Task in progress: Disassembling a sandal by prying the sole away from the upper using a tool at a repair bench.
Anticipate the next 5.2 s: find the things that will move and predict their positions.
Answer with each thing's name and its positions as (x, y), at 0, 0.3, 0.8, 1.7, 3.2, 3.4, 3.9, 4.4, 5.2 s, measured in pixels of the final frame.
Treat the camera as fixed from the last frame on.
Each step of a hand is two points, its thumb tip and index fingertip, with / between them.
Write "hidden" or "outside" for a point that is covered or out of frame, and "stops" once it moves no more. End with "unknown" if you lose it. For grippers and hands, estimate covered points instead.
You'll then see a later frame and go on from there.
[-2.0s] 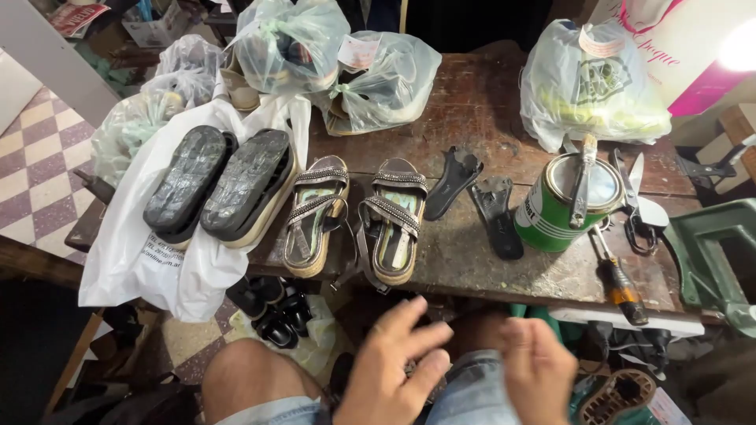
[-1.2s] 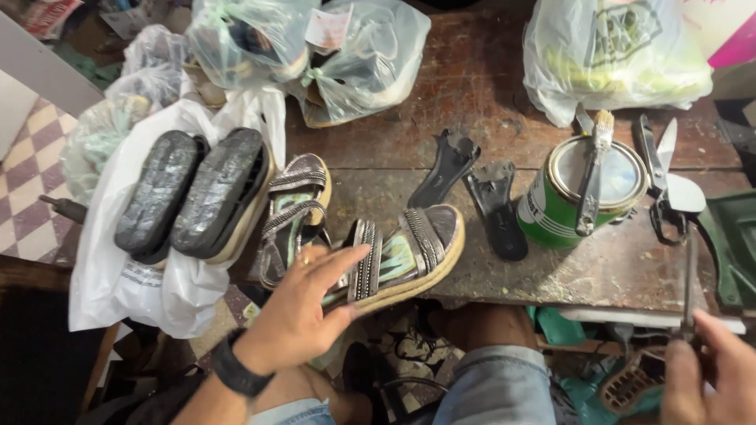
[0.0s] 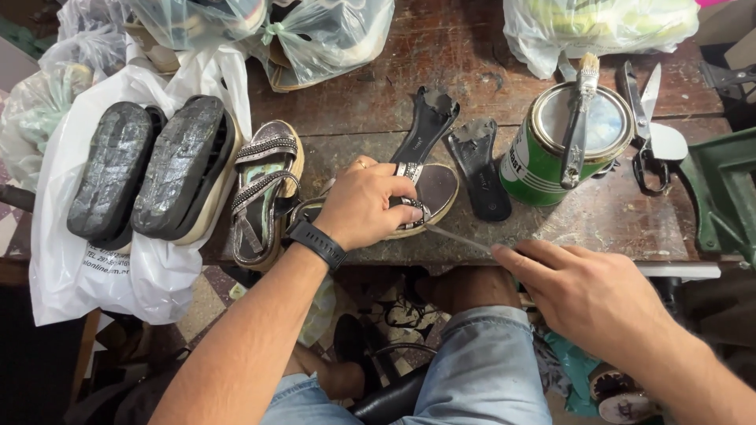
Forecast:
screwdriver with black and orange handle: (499, 254) (497, 250) (472, 272) (485, 241) (473, 248) (462, 245) (451, 236) (447, 228) (461, 244)
left hand: (419, 212)/(410, 207) (420, 216)/(411, 210) (424, 208)/(414, 203) (423, 207)/(411, 204) (372, 223)/(351, 221) (369, 209)/(342, 215) stops
right hand: (535, 285)/(497, 253) (533, 278)/(495, 247) (489, 291)/(468, 262) (506, 258)/(474, 238) (503, 270)/(463, 243) (476, 278)/(457, 241) (482, 258)/(443, 230) (496, 238)/(439, 220) (495, 267)/(460, 237)

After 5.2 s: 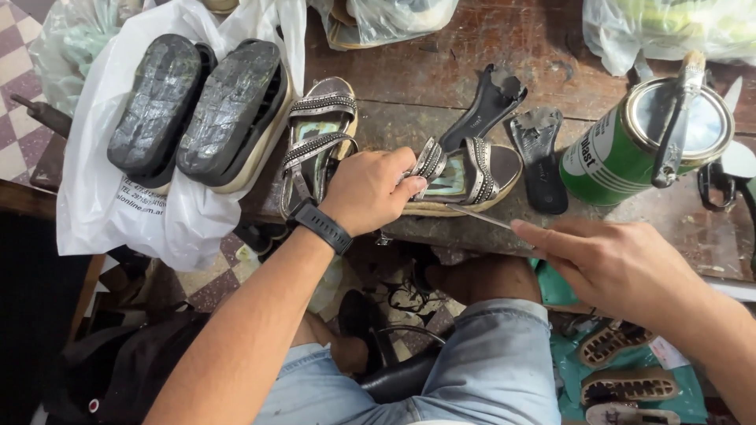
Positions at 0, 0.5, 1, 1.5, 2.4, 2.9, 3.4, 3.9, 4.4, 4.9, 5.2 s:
silver strappy platform sandal: (435, 177) (435, 177) (434, 175) (435, 174) (434, 174) (434, 178) (437, 186) (447, 188) stops
screwdriver with black and orange handle: (520, 230) (505, 223) (512, 217) (495, 222) (463, 230) (458, 229) (490, 227) (457, 252) (471, 232) (464, 251) (475, 239)
left hand: (419, 180)/(397, 181) (419, 180)/(398, 181) (419, 177)/(396, 180) (419, 174)/(398, 181) (418, 166)/(402, 177) (422, 173)/(410, 168) (438, 189)/(413, 196) (441, 191)/(418, 201) (439, 195)/(418, 200) (424, 210)/(423, 157) (413, 251)/(376, 185)
right hand: (549, 258)/(515, 223) (530, 242)/(497, 219) (544, 245)/(510, 210) (522, 249)/(489, 219) (480, 252)/(458, 227) (463, 252)/(446, 227) (511, 247)/(474, 220) (470, 277)/(450, 247) (488, 250)/(457, 227) (480, 278)/(455, 245) (517, 254)/(464, 234)

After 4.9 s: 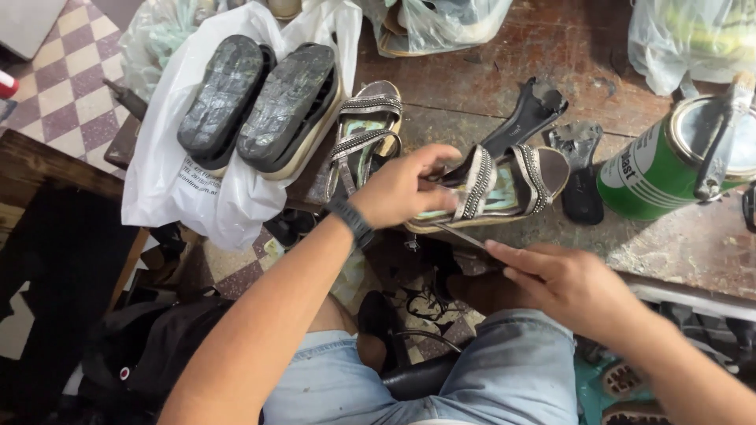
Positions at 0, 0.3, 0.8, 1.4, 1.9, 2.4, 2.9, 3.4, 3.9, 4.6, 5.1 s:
silver strappy platform sandal: (482, 189) (481, 190) (486, 188) (482, 179) (480, 184) (485, 182) (481, 179) (474, 179) (487, 176) (490, 168) (497, 173)
screwdriver with black and orange handle: (496, 250) (508, 240) (467, 262) (462, 269) (527, 266) (513, 297) (509, 278) (527, 281) (524, 291) (522, 309) (544, 304)
left hand: (461, 206)/(463, 158) (445, 247)/(415, 182) (447, 234)/(417, 182) (457, 229)/(417, 186) (466, 241)/(442, 187) (485, 234)/(454, 191) (468, 233)/(447, 186) (471, 232)/(448, 190) (475, 219)/(470, 186) (502, 256)/(496, 206) (521, 259)/(511, 181)
right hand: (510, 278)/(488, 245) (548, 258)/(498, 234) (479, 288)/(467, 256) (473, 299)/(466, 266) (552, 299)/(522, 261) (520, 328)/(509, 288) (516, 311)/(507, 271) (542, 312)/(523, 274) (536, 329)/(525, 281) (528, 344)/(527, 304) (554, 334)/(543, 296)

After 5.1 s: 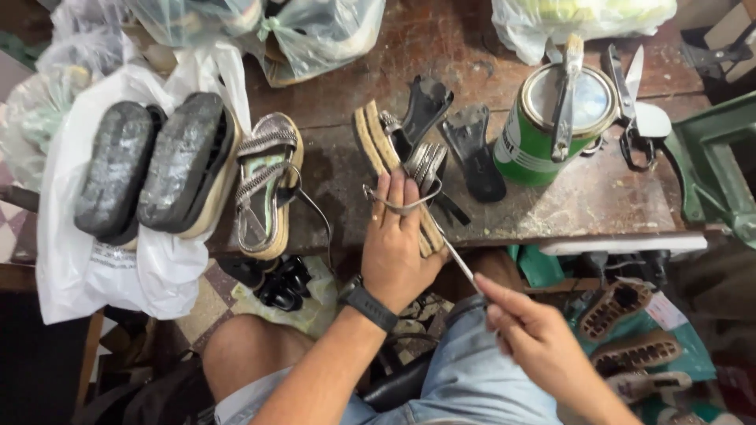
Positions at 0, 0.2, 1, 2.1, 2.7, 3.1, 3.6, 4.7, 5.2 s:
silver strappy platform sandal: (402, 177) (403, 180) (400, 179) (394, 181) (371, 201) (375, 195) (376, 198) (388, 197) (387, 194)
screwdriver with black and orange handle: (478, 287) (467, 314) (475, 287) (457, 287) (466, 263) (462, 258) (464, 269) (486, 251) (489, 235)
left hand: (448, 250)/(413, 182) (444, 254)/(414, 184) (444, 248)/(411, 185) (450, 240)/(401, 190) (382, 239)/(335, 188) (370, 215)/(379, 187) (371, 221)/(377, 211) (398, 202)/(390, 215) (389, 204)/(386, 207)
right hand: (493, 313)/(477, 279) (476, 313)/(462, 284) (489, 316)/(471, 281) (469, 300)/(454, 267) (489, 292)/(462, 253) (486, 284)/(456, 248) (495, 312)/(457, 258) (509, 280)/(479, 233) (527, 265)/(484, 227)

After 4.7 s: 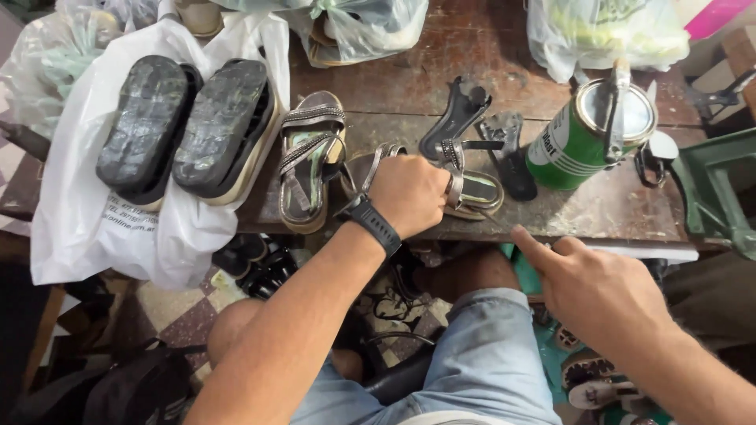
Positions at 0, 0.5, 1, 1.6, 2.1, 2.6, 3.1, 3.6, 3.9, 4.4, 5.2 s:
screwdriver with black and orange handle: (524, 243) (521, 231) (484, 247) (531, 220) (508, 226) (504, 209) (499, 206) (506, 206) (494, 204) (484, 203) (482, 210)
left hand: (434, 192)/(426, 204) (427, 192)/(424, 195) (429, 192)/(424, 197) (421, 194)/(421, 196) (429, 191)/(421, 195) (407, 198)/(410, 196) (427, 178)/(415, 189) (432, 177)/(414, 189) (410, 186)/(407, 189) (408, 189)/(397, 188) (431, 171)/(420, 175)
right hand: (546, 271)/(518, 226) (557, 261)/(518, 222) (491, 275)/(483, 238) (572, 244)/(519, 213) (519, 255)/(502, 230) (532, 227)/(497, 206) (535, 215)/(486, 196) (526, 222)/(499, 199) (512, 223)/(485, 200) (518, 212)/(473, 198) (503, 239)/(473, 202)

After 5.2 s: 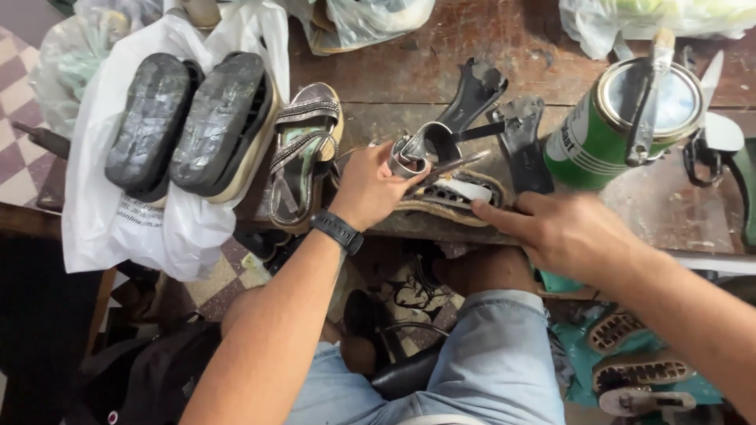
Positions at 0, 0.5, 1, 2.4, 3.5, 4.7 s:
silver strappy platform sandal: (423, 184) (423, 182) (423, 183) (445, 180) (443, 226) (445, 219)
screwdriver with black and orange handle: (487, 210) (482, 206) (483, 199) (556, 208) (556, 218) (501, 239)
left hand: (428, 169)/(416, 174) (428, 173)/(421, 170) (428, 174)/(422, 171) (431, 178)/(434, 165) (381, 251)/(396, 243) (416, 208)/(403, 202)
right hand: (509, 243)/(477, 202) (523, 219)/(472, 206) (515, 233)/(475, 193) (534, 223)/(522, 208) (510, 264)/(516, 223) (519, 261)/(486, 231)

